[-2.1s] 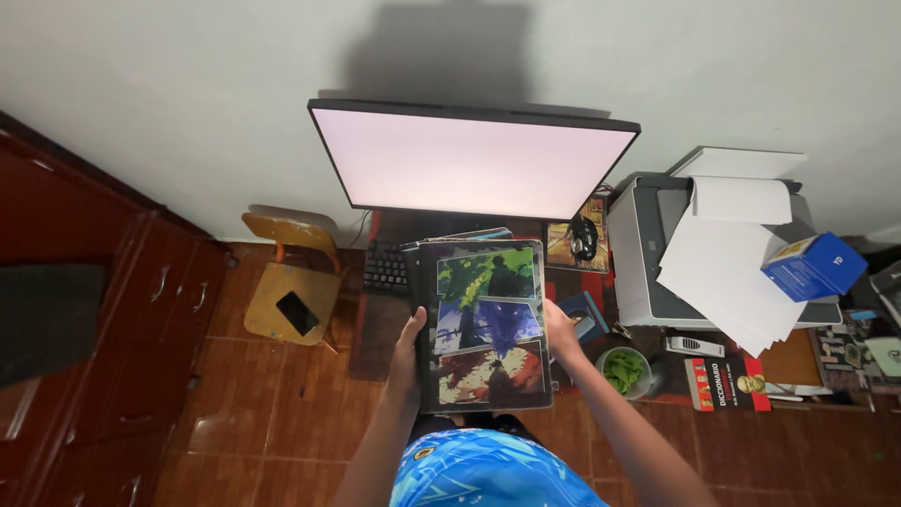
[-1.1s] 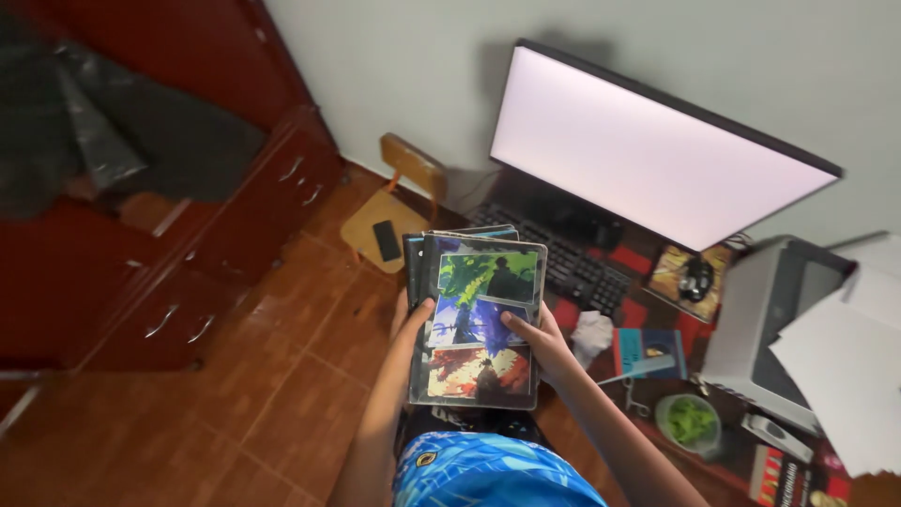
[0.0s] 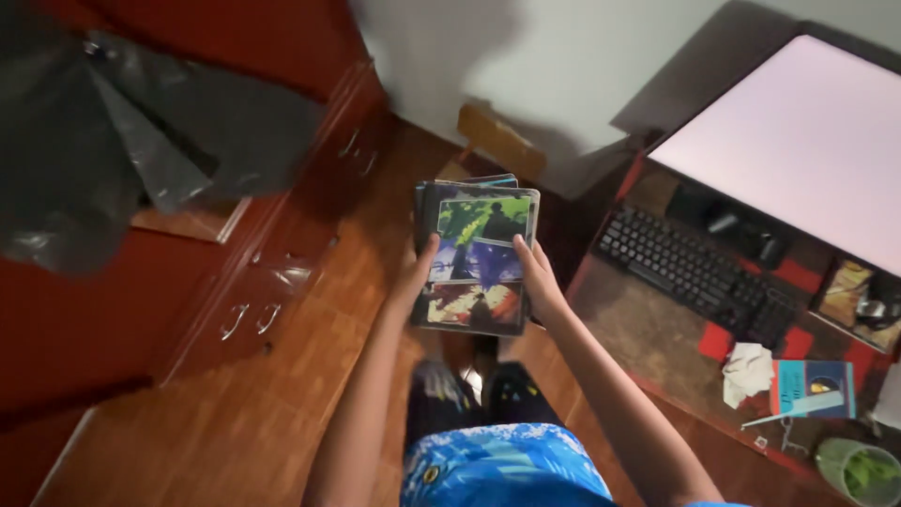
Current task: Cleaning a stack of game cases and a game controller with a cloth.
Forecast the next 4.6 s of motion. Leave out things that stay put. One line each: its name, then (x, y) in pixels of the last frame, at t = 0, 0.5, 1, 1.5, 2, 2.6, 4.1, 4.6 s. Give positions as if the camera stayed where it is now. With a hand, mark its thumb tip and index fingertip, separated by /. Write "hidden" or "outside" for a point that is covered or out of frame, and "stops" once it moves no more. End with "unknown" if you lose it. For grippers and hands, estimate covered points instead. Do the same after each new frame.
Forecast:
stack of game cases with colorful cover: (474, 256) (477, 233) (477, 230) (478, 231) (487, 203) stops
white cleaning cloth: (748, 373) (748, 373) (748, 373) (748, 373) (748, 373) (748, 373) (748, 373) (766, 322)
left hand: (433, 240)/(429, 227) (447, 217)/(447, 228) (457, 212)/(453, 218) (463, 211)/(455, 216) (470, 204)/(469, 206) (528, 212)/(532, 217) (693, 293)/(695, 285) (741, 226)/(751, 192)
right hand: (518, 239)/(506, 239) (508, 221)/(507, 219) (501, 223)/(504, 227) (501, 235)/(508, 233) (512, 224)/(511, 223) (574, 258)/(569, 258) (736, 385)/(737, 379) (755, 337)/(791, 320)

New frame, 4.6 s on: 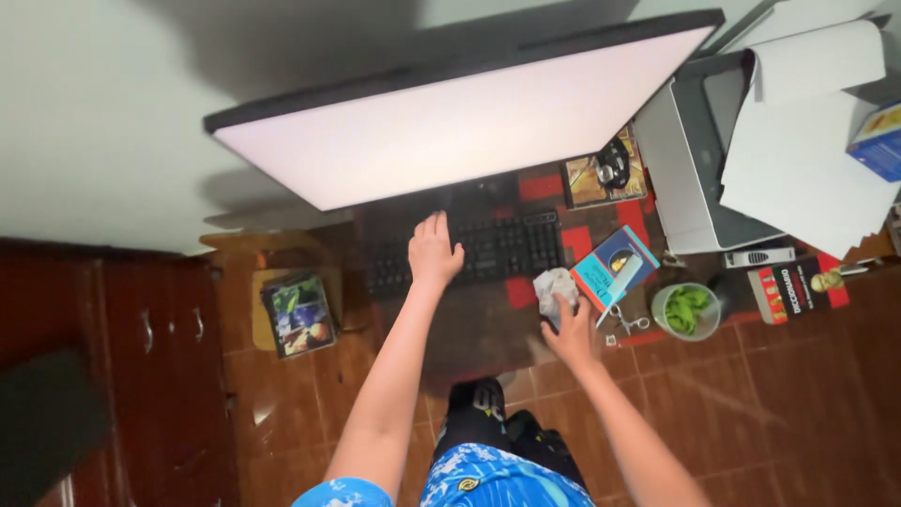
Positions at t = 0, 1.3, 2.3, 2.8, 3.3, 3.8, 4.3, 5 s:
black game controller: (465, 199) (469, 217) (425, 386) (425, 416) (417, 410) (384, 385) (362, 378) (351, 374)
white cleaning cloth: (555, 292) (562, 305) (613, 428) (522, 452) (487, 411) (464, 370) (465, 350) (452, 369)
left hand: (460, 244)/(442, 213) (468, 227)/(450, 202) (431, 404)/(392, 387) (419, 437)/(393, 409) (407, 434)/(390, 395) (369, 403)/(357, 366) (361, 405)/(335, 374) (340, 401)/(306, 359)
right hand: (544, 324)/(557, 292) (562, 316)/(577, 296) (714, 430)/(663, 400) (590, 416)/(544, 394) (505, 403)/(458, 372) (472, 368)/(450, 331) (473, 360)/(459, 346) (455, 379)/(441, 355)

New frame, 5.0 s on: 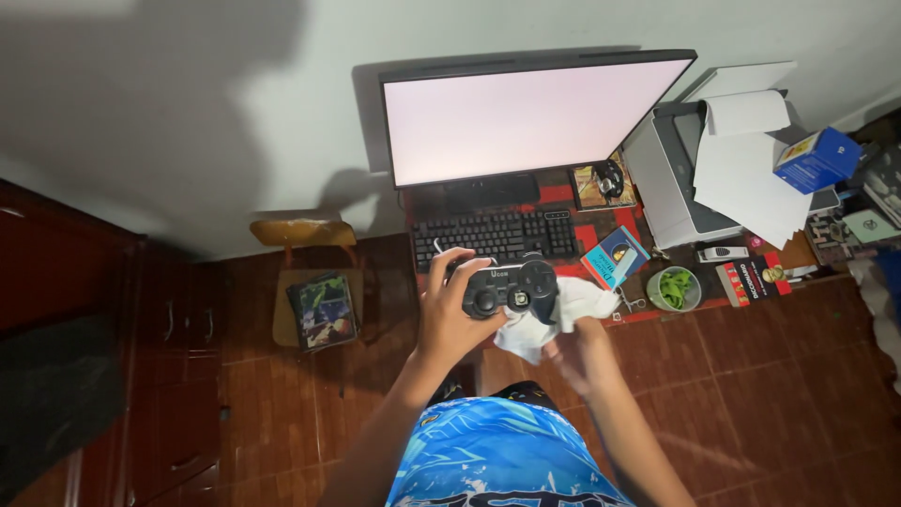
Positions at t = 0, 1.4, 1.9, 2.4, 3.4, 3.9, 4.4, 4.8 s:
white cleaning cloth: (558, 314) (510, 292) (600, 252) (583, 287) (517, 274) (517, 279) (515, 265) (488, 252)
left hand: (501, 309)/(487, 263) (493, 296)/(456, 275) (447, 271)/(480, 285) (431, 265)/(471, 276) (456, 271)/(481, 293) (482, 301)/(449, 276) (469, 282)/(464, 279) (461, 279)/(464, 277)
right hand: (575, 310)/(555, 296) (538, 300)/(526, 249) (662, 252)/(621, 219) (635, 285)/(590, 258) (580, 283)/(553, 274) (559, 281)/(535, 286) (574, 276)/(582, 269) (520, 294)/(514, 273)

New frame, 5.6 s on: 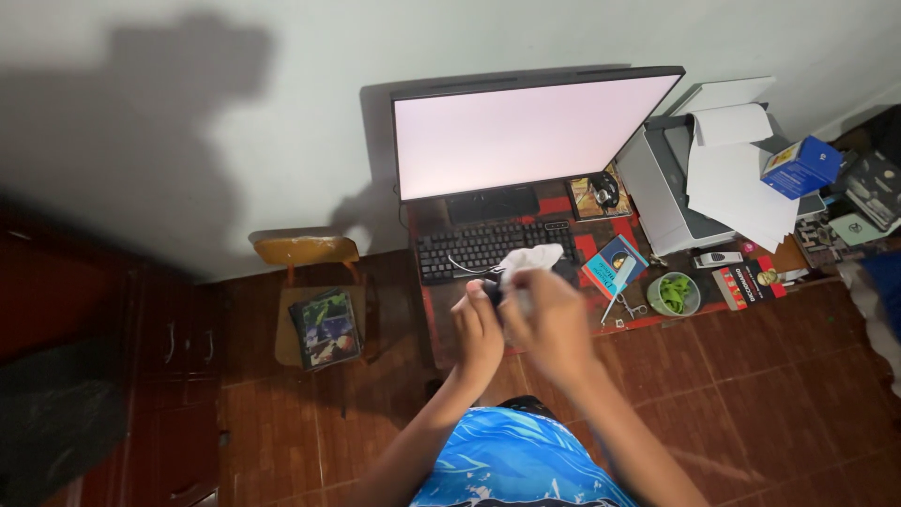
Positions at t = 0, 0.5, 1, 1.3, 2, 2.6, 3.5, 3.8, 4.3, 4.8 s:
black game controller: (501, 293) (504, 289) (498, 286) (444, 301) (493, 315) (495, 332) (504, 320) (507, 307) (509, 309) (501, 296)
white cleaning cloth: (528, 266) (523, 265) (584, 261) (576, 288) (527, 307) (526, 307) (536, 314) (537, 264) (540, 269) (553, 290)
left hand: (472, 286)/(491, 293) (468, 282)/(487, 291) (424, 270)/(468, 280) (408, 265)/(454, 309) (483, 267)/(514, 282) (486, 282)/(518, 281) (497, 263)/(544, 265) (491, 252)/(523, 245) (502, 252)/(522, 236) (488, 249)/(516, 251)
right hand: (511, 292)/(523, 281) (523, 282)/(535, 275) (619, 254)/(621, 249) (608, 270)/(601, 259) (490, 349)/(520, 319) (524, 338)/(527, 339) (544, 327)/(550, 326) (546, 274)/(556, 268) (544, 285)/(549, 277) (579, 339)/(575, 327)

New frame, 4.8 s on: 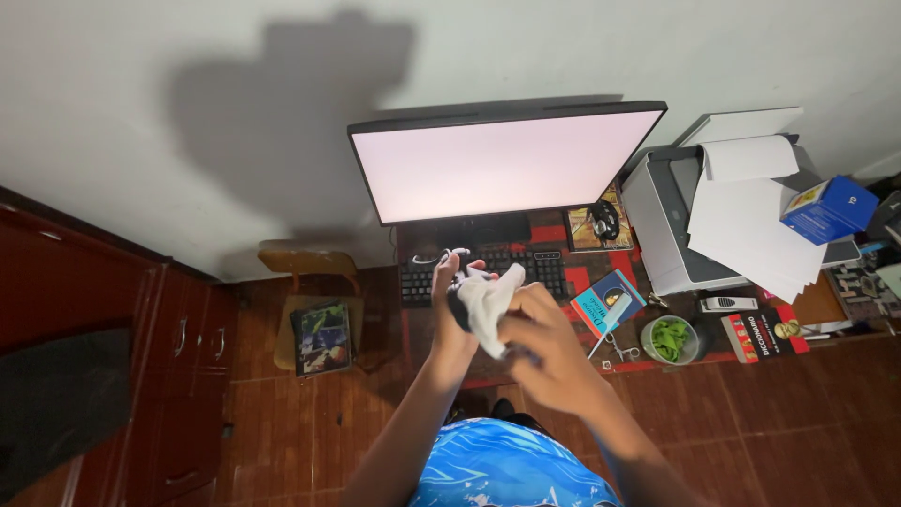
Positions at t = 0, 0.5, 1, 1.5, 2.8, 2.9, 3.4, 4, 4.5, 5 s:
black game controller: (463, 306) (453, 290) (484, 330) (483, 336) (487, 326) (487, 320) (485, 345) (490, 352) (500, 339) (491, 330)
white cleaning cloth: (489, 303) (493, 329) (515, 300) (503, 320) (522, 281) (534, 281) (478, 325) (498, 332) (560, 369) (488, 262)
left hand: (451, 259)/(482, 261) (440, 261)/(438, 256) (442, 274)/(464, 280) (469, 269)/(472, 286) (496, 303)/(477, 277) (483, 304)/(479, 287) (486, 322)/(493, 300) (494, 323)/(506, 303) (515, 334)/(511, 310) (485, 303)/(494, 292)
right hand: (510, 354)/(507, 341) (488, 343)/(498, 306) (522, 311)/(509, 293) (512, 360)/(504, 330) (529, 294)/(510, 289) (545, 286)/(526, 271) (506, 302)/(498, 271) (520, 299)/(518, 284) (522, 279)/(531, 301) (512, 285)/(502, 260)

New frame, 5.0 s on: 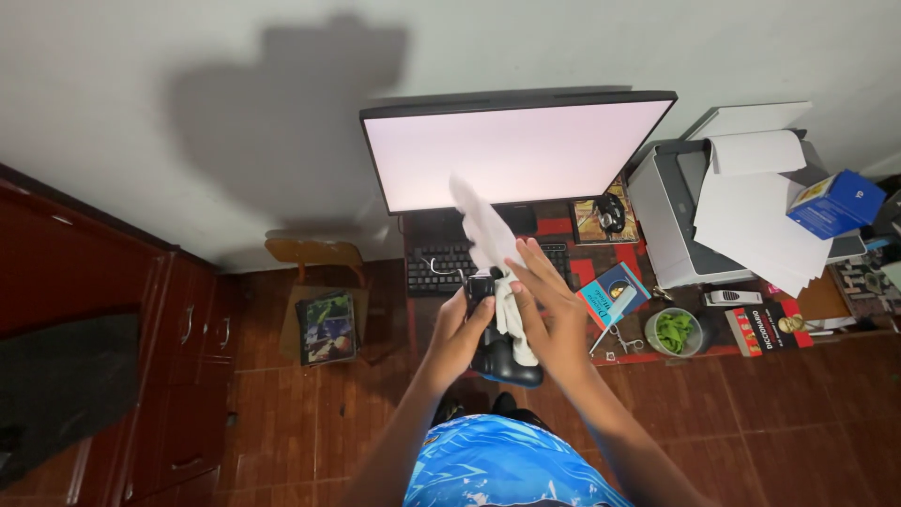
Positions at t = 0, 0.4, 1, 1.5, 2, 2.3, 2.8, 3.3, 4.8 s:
black game controller: (497, 330) (498, 311) (489, 288) (475, 286) (467, 279) (467, 271) (494, 308) (478, 300) (451, 298)
white cleaning cloth: (494, 261) (512, 276) (507, 312) (521, 308) (591, 307) (490, 295) (519, 341) (527, 286) (480, 316)
left hand: (491, 302)/(500, 291) (504, 302)/(498, 279) (491, 292)/(496, 285) (472, 286)/(476, 283) (454, 279)/(456, 274) (464, 280)/(468, 269) (485, 296)/(474, 255) (480, 294)/(476, 252) (407, 276)/(470, 260)
right hand: (518, 285)/(508, 259) (524, 288)/(525, 278) (512, 297)/(509, 282) (535, 296)/(526, 290) (568, 296)/(566, 290) (499, 328)/(495, 307) (534, 299)/(497, 301) (496, 327)/(511, 295) (492, 345)/(479, 324)

